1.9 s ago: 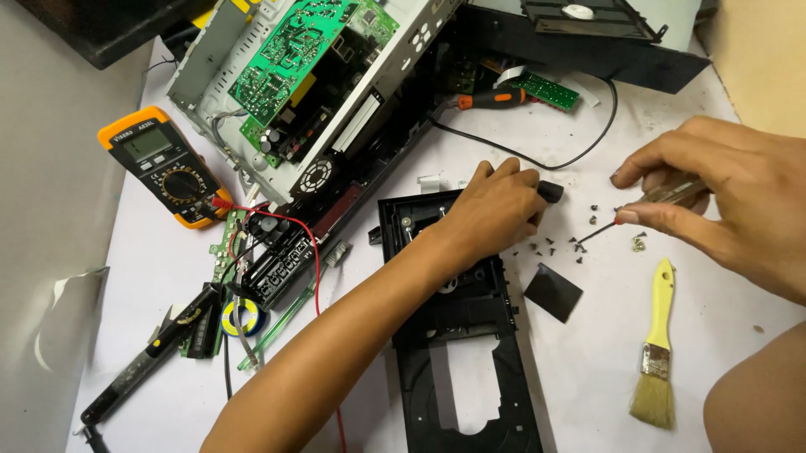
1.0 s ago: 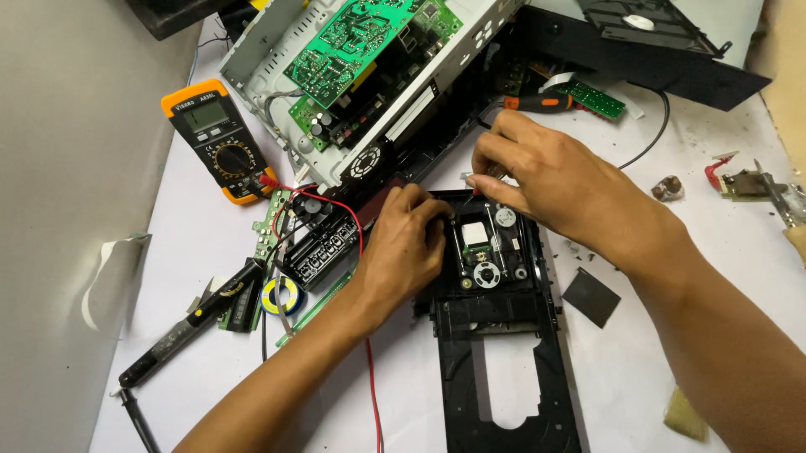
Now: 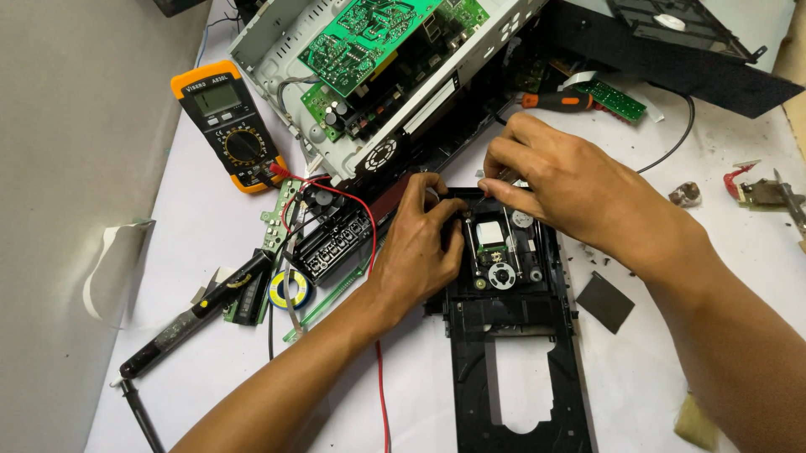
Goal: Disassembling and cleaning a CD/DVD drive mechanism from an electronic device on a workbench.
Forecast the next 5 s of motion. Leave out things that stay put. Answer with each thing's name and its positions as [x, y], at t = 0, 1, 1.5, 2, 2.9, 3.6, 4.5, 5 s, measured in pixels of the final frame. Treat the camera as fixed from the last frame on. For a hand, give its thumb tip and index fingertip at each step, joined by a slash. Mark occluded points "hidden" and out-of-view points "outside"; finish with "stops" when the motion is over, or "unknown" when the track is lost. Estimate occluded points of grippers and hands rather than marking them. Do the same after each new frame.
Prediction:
clear-handled screwdriver with red collar: [500, 180] [482, 186] [483, 179] [473, 168] [484, 175] [469, 166] [484, 183] [474, 172]
right hand: [486, 187]/[498, 174] [469, 197]/[478, 175] [495, 185]/[478, 187] [522, 169]/[479, 185] [478, 205]/[477, 173] [506, 169]/[468, 186] [471, 197]/[490, 177] [516, 177]/[481, 190]

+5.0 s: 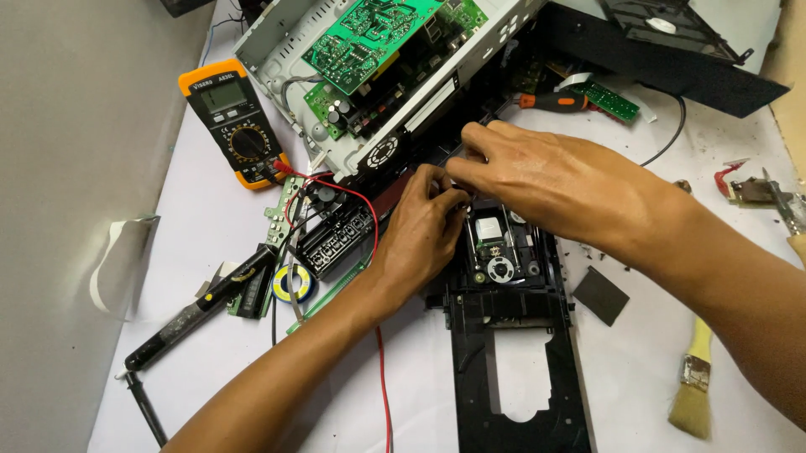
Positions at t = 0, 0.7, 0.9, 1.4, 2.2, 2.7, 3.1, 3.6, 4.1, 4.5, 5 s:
clear-handled screwdriver with red collar: [476, 166] [481, 170] [481, 166] [502, 162] [713, 195] [595, 242] [526, 246] [519, 247] [521, 248] [523, 247] [506, 255]
left hand: [462, 209]/[468, 200] [466, 209]/[467, 202] [465, 210]/[473, 198] [468, 210]/[466, 202] [569, 238]/[560, 248] [481, 258]/[489, 250] [460, 283]/[479, 271] [462, 282]/[481, 273] stops
right hand: [517, 171]/[483, 184] [479, 199]/[484, 175] [519, 174]/[483, 183] [477, 172]/[504, 170] [695, 188]/[707, 176] [583, 249]/[584, 237] [514, 258]/[520, 245] [510, 258]/[516, 247] [510, 258]/[519, 248] [513, 260]/[525, 245] [489, 267]/[521, 256]

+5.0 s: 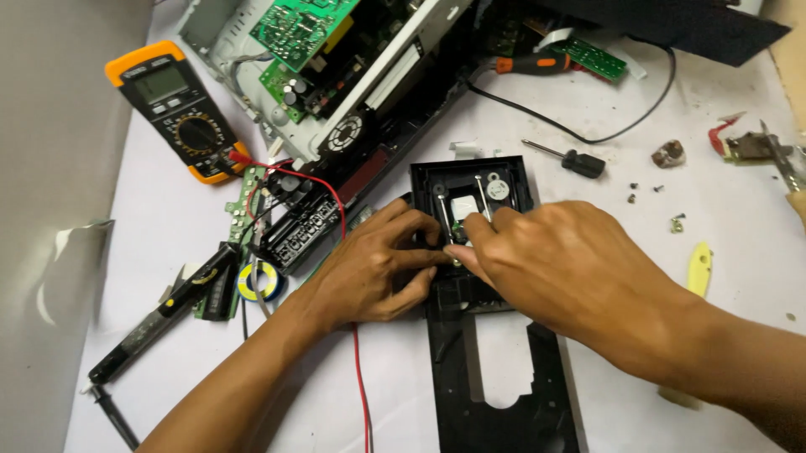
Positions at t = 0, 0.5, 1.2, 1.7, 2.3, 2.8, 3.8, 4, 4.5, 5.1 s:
clear-handled screwdriver with red collar: [479, 239] [468, 234] [466, 238] [467, 235] [455, 246] [458, 237] [462, 245] [465, 247] [472, 242] hidden
left hand: [435, 267]/[456, 257] [436, 270]/[453, 260] [435, 269]/[454, 261] [437, 271]/[440, 266] [435, 273]/[435, 273] [435, 270]/[441, 265] [456, 265]/[459, 250] [475, 267]/[472, 257] [482, 263]/[473, 256] [467, 255]/[452, 268]
right hand: [460, 253]/[495, 239] [455, 234]/[490, 227] [493, 246]/[477, 242] [520, 257]/[486, 278] [506, 248]/[453, 262] [499, 240]/[463, 250] [504, 236]/[474, 263] [453, 290]/[453, 226] [464, 257]/[517, 251] [471, 239]/[492, 250]

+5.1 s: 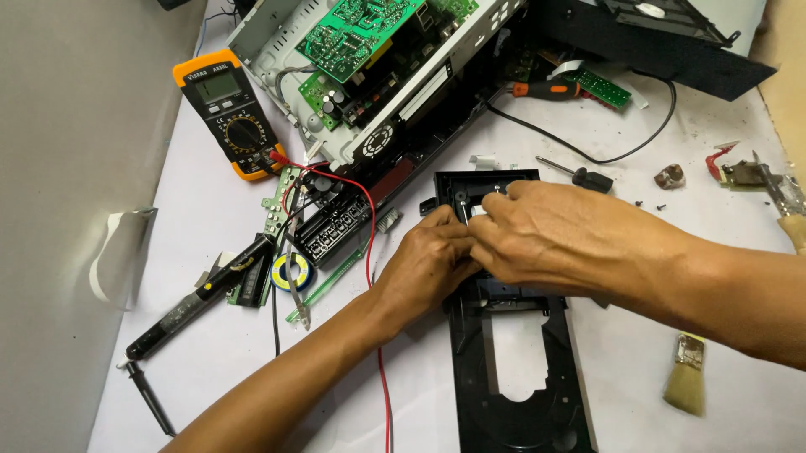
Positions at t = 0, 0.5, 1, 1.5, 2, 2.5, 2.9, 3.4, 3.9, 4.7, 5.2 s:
clear-handled screwdriver with red collar: hidden hidden [491, 244] [494, 241] [497, 237] [497, 235] [488, 230] [485, 231] [494, 245] [506, 231] [579, 215]
right hand: [496, 237]/[514, 248] [508, 243]/[507, 260] [530, 234]/[547, 248] [506, 235]/[507, 252] [495, 241]/[531, 231] [494, 247]/[532, 228] [582, 276]/[511, 244] [547, 255]/[508, 245] [497, 252]/[519, 233] [548, 238]/[508, 252] [559, 238]/[548, 212]

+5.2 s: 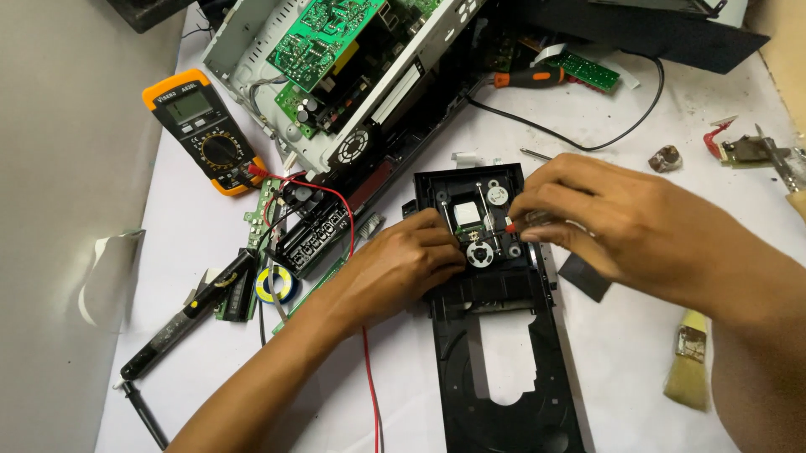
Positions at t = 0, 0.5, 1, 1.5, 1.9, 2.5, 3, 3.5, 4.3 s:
clear-handled screwdriver with red collar: [531, 220] [537, 206] [636, 220] [624, 273] [628, 291] stops
left hand: [465, 270]/[462, 264] [458, 270]/[458, 264] [482, 239]/[481, 232] [580, 266]/[567, 272] [446, 260]/[444, 248] [442, 269]/[436, 254] stops
right hand: [527, 240]/[514, 213] [532, 225]/[525, 204] [615, 235]/[601, 196] [595, 274]/[610, 248] [515, 255]/[504, 218] [491, 269]/[471, 243] [496, 235]/[480, 202] [487, 197]/[480, 169] [464, 198]/[462, 176]

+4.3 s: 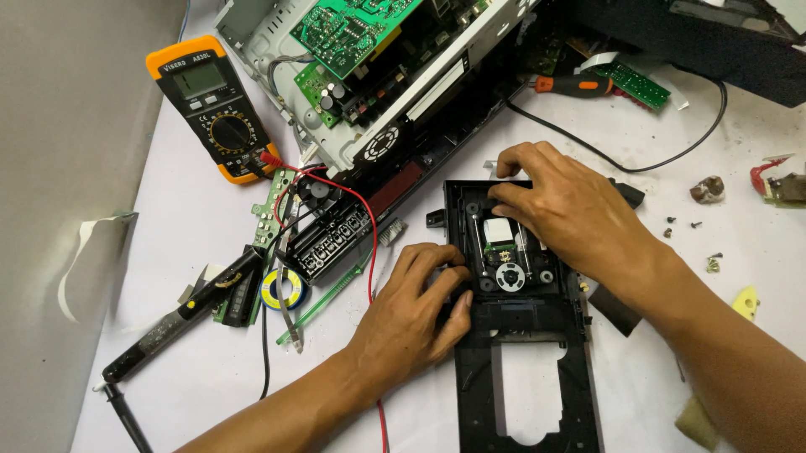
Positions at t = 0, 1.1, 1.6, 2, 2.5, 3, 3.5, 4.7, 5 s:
optical pickup assembly with spindle motor: [509, 245] [517, 250] [522, 232] [524, 242] [510, 224] [521, 219] [525, 209] [530, 214] [531, 215]
left hand: [470, 293]/[465, 277] [472, 293]/[467, 279] [471, 294]/[467, 280] [474, 293]/[470, 272] [477, 276]/[475, 220] [477, 245]/[492, 209] [473, 236]/[490, 197] [469, 237]/[496, 200] [470, 235]/[500, 201]
right hand: [497, 213]/[497, 189] [538, 204]/[508, 192] [537, 197]/[528, 172] [540, 206]/[519, 182] [528, 184]/[523, 185] [543, 185]/[537, 175] [558, 176]/[539, 158] [562, 187]/[546, 165] [562, 189]/[549, 172]

